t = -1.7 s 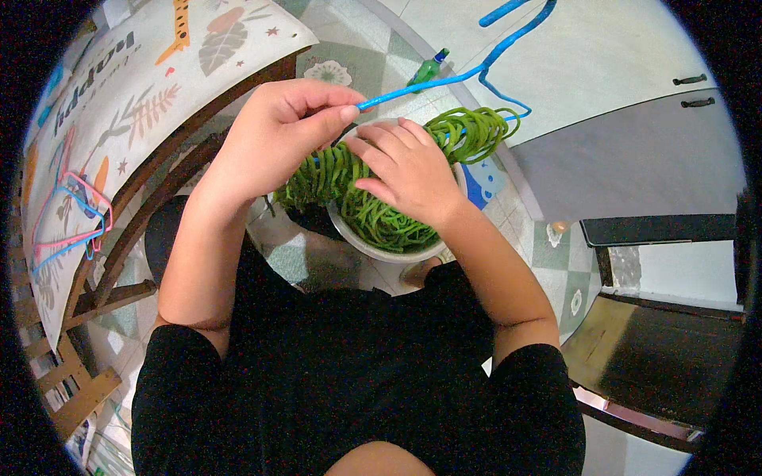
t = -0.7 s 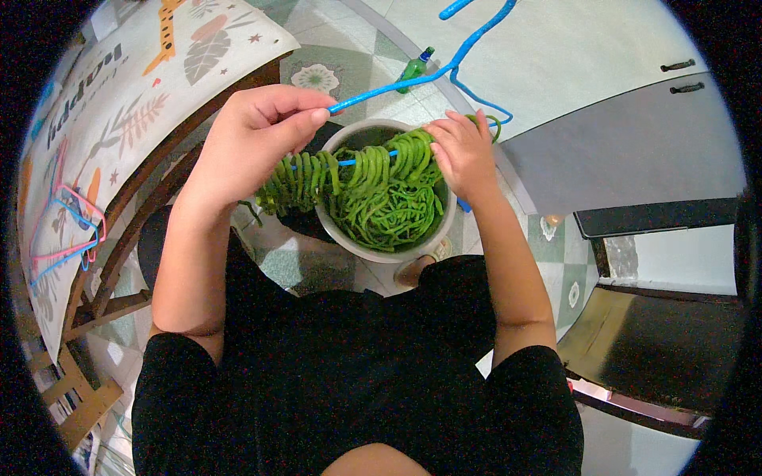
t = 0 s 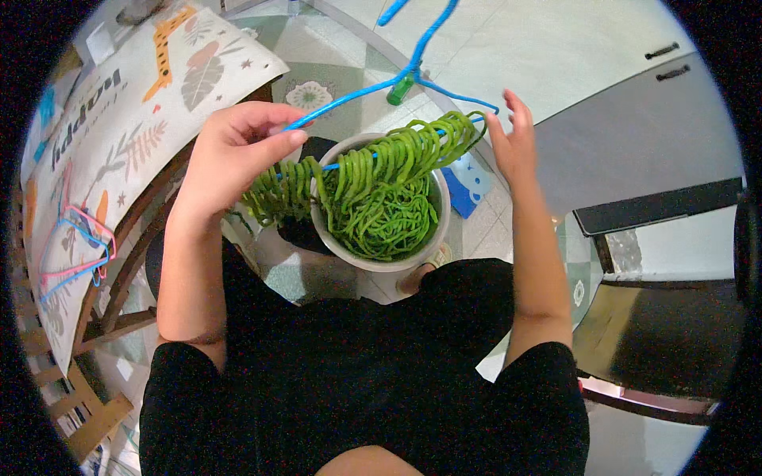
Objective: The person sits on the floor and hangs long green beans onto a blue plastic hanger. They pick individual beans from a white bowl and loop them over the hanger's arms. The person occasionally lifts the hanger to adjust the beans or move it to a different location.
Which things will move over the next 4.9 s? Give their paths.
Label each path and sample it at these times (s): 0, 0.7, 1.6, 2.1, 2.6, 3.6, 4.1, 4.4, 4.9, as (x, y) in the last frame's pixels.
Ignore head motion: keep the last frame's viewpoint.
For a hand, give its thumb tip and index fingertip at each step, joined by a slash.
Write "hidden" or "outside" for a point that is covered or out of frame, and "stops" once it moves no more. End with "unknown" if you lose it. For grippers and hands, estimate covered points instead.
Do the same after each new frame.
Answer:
blue hanger full of green beans: (375, 155) (445, 36) (595, 91) (622, 114) (638, 127) (611, 109) (605, 103) stops
long green bean: hidden hidden (438, 129) (483, 156) (547, 175) (547, 175) (547, 175) (487, 190) (512, 184)
left hand: (298, 133)/(303, 117) outside (612, 26)/(597, 19) (649, 72)/(640, 67) (658, 87)/(651, 78) (616, 62)/(610, 60) unknown
right hand: (491, 114)/(503, 95) (593, 64)/(580, 56) (658, 145)/(657, 148) (672, 178)/(668, 182) (674, 179)/(668, 185) (649, 145)/(645, 151) (577, 168)/(579, 168) (474, 205)/(474, 202) (504, 198)/(508, 194)

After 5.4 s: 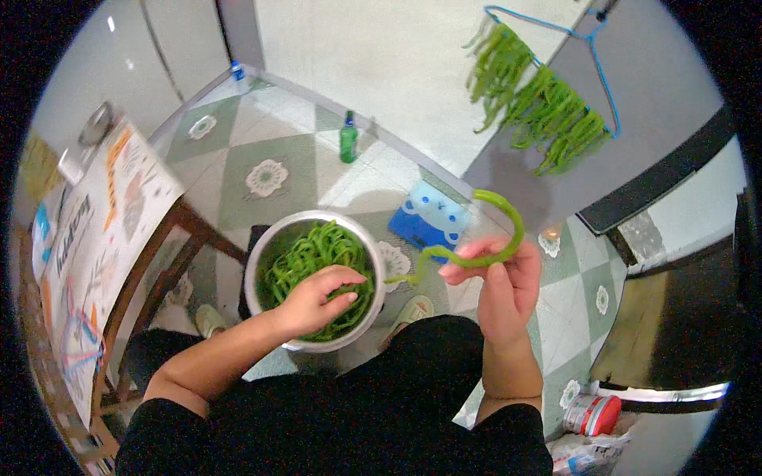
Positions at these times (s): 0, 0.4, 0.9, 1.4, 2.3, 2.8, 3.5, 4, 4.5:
blue plastic hanger: (81, 345) (81, 345) (73, 344) (37, 304) (286, 268) (294, 266) (267, 249) (253, 250) (283, 258)
long green bean: (500, 252) (234, 319) (256, 293) (275, 287) (276, 292) (252, 270) (245, 275) (243, 286) (267, 295)
long green bean: hidden hidden hidden hidden hidden hidden (324, 270) (337, 238) (308, 254)
left hand: (352, 298)/(361, 281) (176, 302)/(172, 286) (93, 328)/(90, 334) (66, 329)/(62, 329) (262, 327)/(257, 320) (251, 319)/(254, 316) (232, 312)/(234, 307) (225, 310)/(226, 308) (244, 320)/(242, 317)
right hand: (493, 260)/(492, 240) (316, 253)/(320, 239) (302, 249)/(305, 240) (316, 242)/(319, 233) (292, 273)/(287, 267) (275, 266)/(271, 262) (320, 270)/(332, 266) (341, 242)/(344, 244) (293, 261)/(291, 254)

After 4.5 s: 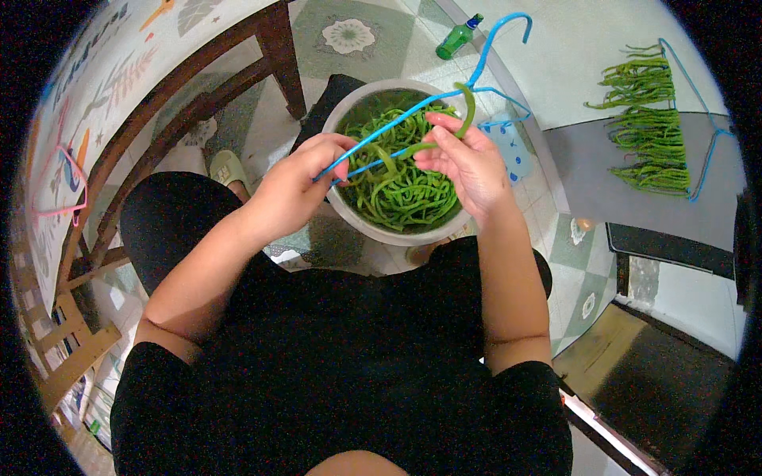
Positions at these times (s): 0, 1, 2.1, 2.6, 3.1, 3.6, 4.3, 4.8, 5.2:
blue plastic hanger: (435, 121) (439, 109) (433, 124) (441, 144) (431, 113) (419, 94) (418, 102) (437, 140) (432, 129)
long green bean: (381, 155) (381, 145) (381, 160) (386, 171) (374, 152) (368, 140) (369, 143) (384, 172) (376, 164)
long green bean: (458, 131) (405, 135) (400, 148) (411, 162) (398, 138) (389, 128) (391, 129) hidden hidden
long green bean: hidden (456, 170) (464, 130) (439, 137) (413, 134) (404, 121) (403, 123) hidden hidden
long green bean: hidden hidden hidden hidden hidden (449, 170) (561, 138) (447, 110) (417, 147)
left hand: (336, 178)/(343, 173) (327, 167)/(337, 163) (330, 179)/(341, 174) (342, 189)/(352, 185) (326, 174)/(337, 170) (325, 157)/(333, 148) (332, 159)/(338, 154) (335, 189)/(345, 187) (331, 184)/(342, 182)
right hand: (440, 129)/(429, 120) (449, 171)/(453, 171) (463, 143)/(454, 133) (435, 144)/(435, 138) (458, 166)/(458, 164) (447, 174)/(453, 170) (565, 167)/(558, 144) (468, 124)/(455, 112) (455, 186)/(464, 188)

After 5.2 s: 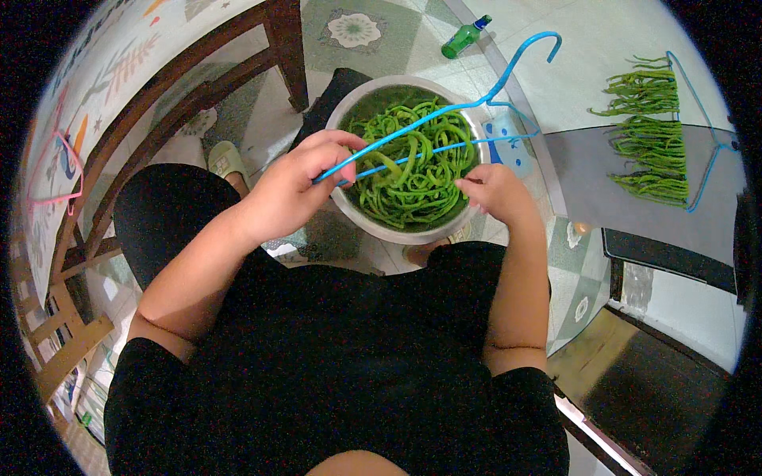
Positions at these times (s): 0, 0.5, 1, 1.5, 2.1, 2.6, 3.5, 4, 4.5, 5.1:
blue plastic hanger: (443, 129) (442, 108) (435, 86) (450, 97) (442, 100) (432, 74) (444, 111) (447, 109) (441, 86) (437, 89)
long green bean: (385, 161) (381, 147) (377, 134) (385, 140) hidden hidden hidden hidden hidden hidden
long green bean: (426, 145) (422, 128) hidden hidden hidden hidden hidden hidden hidden hidden
long green bean: (458, 182) (484, 119) (432, 128) (438, 122) (390, 135) hidden hidden hidden hidden hidden
long green bean: hidden hidden hidden hidden hidden (436, 182) (567, 131) (403, 142) (392, 129) (389, 129)
left hand: (337, 179)/(349, 177) (330, 165)/(341, 164) (323, 153)/(328, 152) (335, 161)/(346, 157) (341, 158)/(344, 150) (321, 142)/(326, 142) (340, 160)/(352, 158) (343, 167)/(350, 161) (332, 150)/(334, 150) (333, 147)/(340, 144)
right hand: (459, 186)/(468, 189) (480, 141)/(480, 140) (461, 194)/(458, 181) (437, 144)/(446, 122) (407, 156)/(404, 127) (438, 184)/(444, 177) (567, 150)/(549, 122) (408, 165)/(406, 140) (451, 159)/(460, 162) (455, 162)/(468, 165)

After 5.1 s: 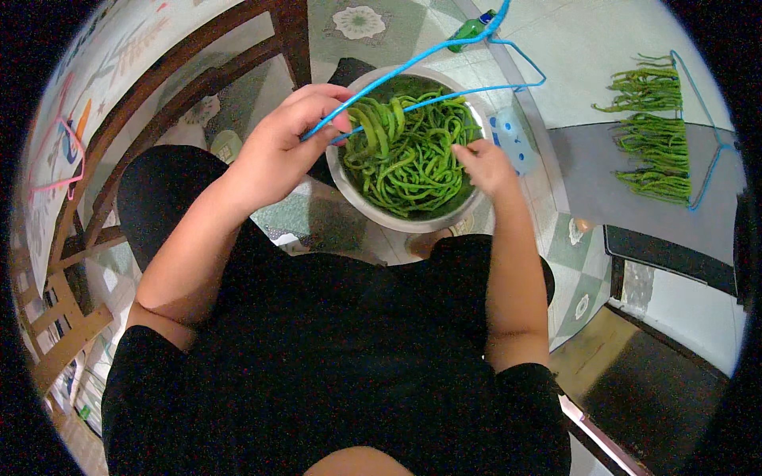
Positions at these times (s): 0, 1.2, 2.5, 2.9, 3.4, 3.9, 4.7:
blue plastic hanger: (445, 74) (446, 105) (433, 75) (437, 82) (447, 97) (440, 85) (433, 69)
long green bean: (398, 112) (401, 129) hidden hidden hidden hidden hidden
long green bean: (456, 149) (560, 115) (408, 108) (410, 110) (420, 125) hidden hidden
long green bean: hidden hidden (479, 122) (545, 111) (493, 117) (427, 115) (420, 103)
left hand: (341, 128)/(348, 125) (349, 148)/(359, 143) (337, 131)/(342, 130) (343, 136)/(348, 134) (344, 148)/(356, 147) (340, 145)/(347, 139) (337, 128)/(342, 126)
right hand: (459, 152)/(472, 155) (545, 152)/(544, 128) (486, 138)/(485, 134) (547, 161)/(538, 142) (495, 154)/(490, 140) (459, 147)/(456, 142) (513, 136)/(507, 138)

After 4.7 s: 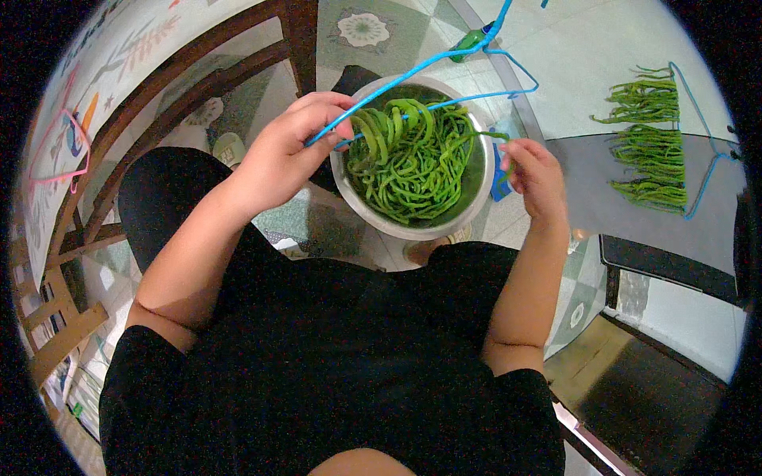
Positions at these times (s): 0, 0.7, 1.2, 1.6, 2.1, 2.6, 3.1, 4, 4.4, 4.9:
blue plastic hanger: (438, 81) (461, 132) (457, 131) (453, 101) (441, 93) (454, 102) (446, 99) (442, 86) (439, 87) (442, 109)
long green bean: (494, 136) (470, 130) (447, 136) (454, 127) hidden hidden hidden hidden hidden hidden
long green bean: hidden hidden hidden (471, 154) (481, 127) (459, 128) (462, 119) (454, 114) hidden hidden
long green bean: hidden hidden hidden hidden hidden hidden hidden (455, 148) (555, 139) (603, 126)
left hand: (344, 135)/(349, 133) (356, 168)/(368, 167) (357, 167)/(367, 166) (342, 153)/(354, 148) (343, 143)/(351, 139) (359, 150)/(362, 147) (351, 150)/(358, 143) (341, 142)/(342, 142) (343, 140)/(350, 135) (347, 156)/(354, 150)
right hand: (512, 146)/(506, 148) (478, 141)/(462, 127) (470, 133)/(455, 125) (471, 151)/(470, 155) (482, 154)/(480, 145) (461, 146)/(465, 121) (476, 136)/(481, 117) (455, 149)/(459, 148) (553, 148)/(547, 140) (598, 145)/(594, 123)

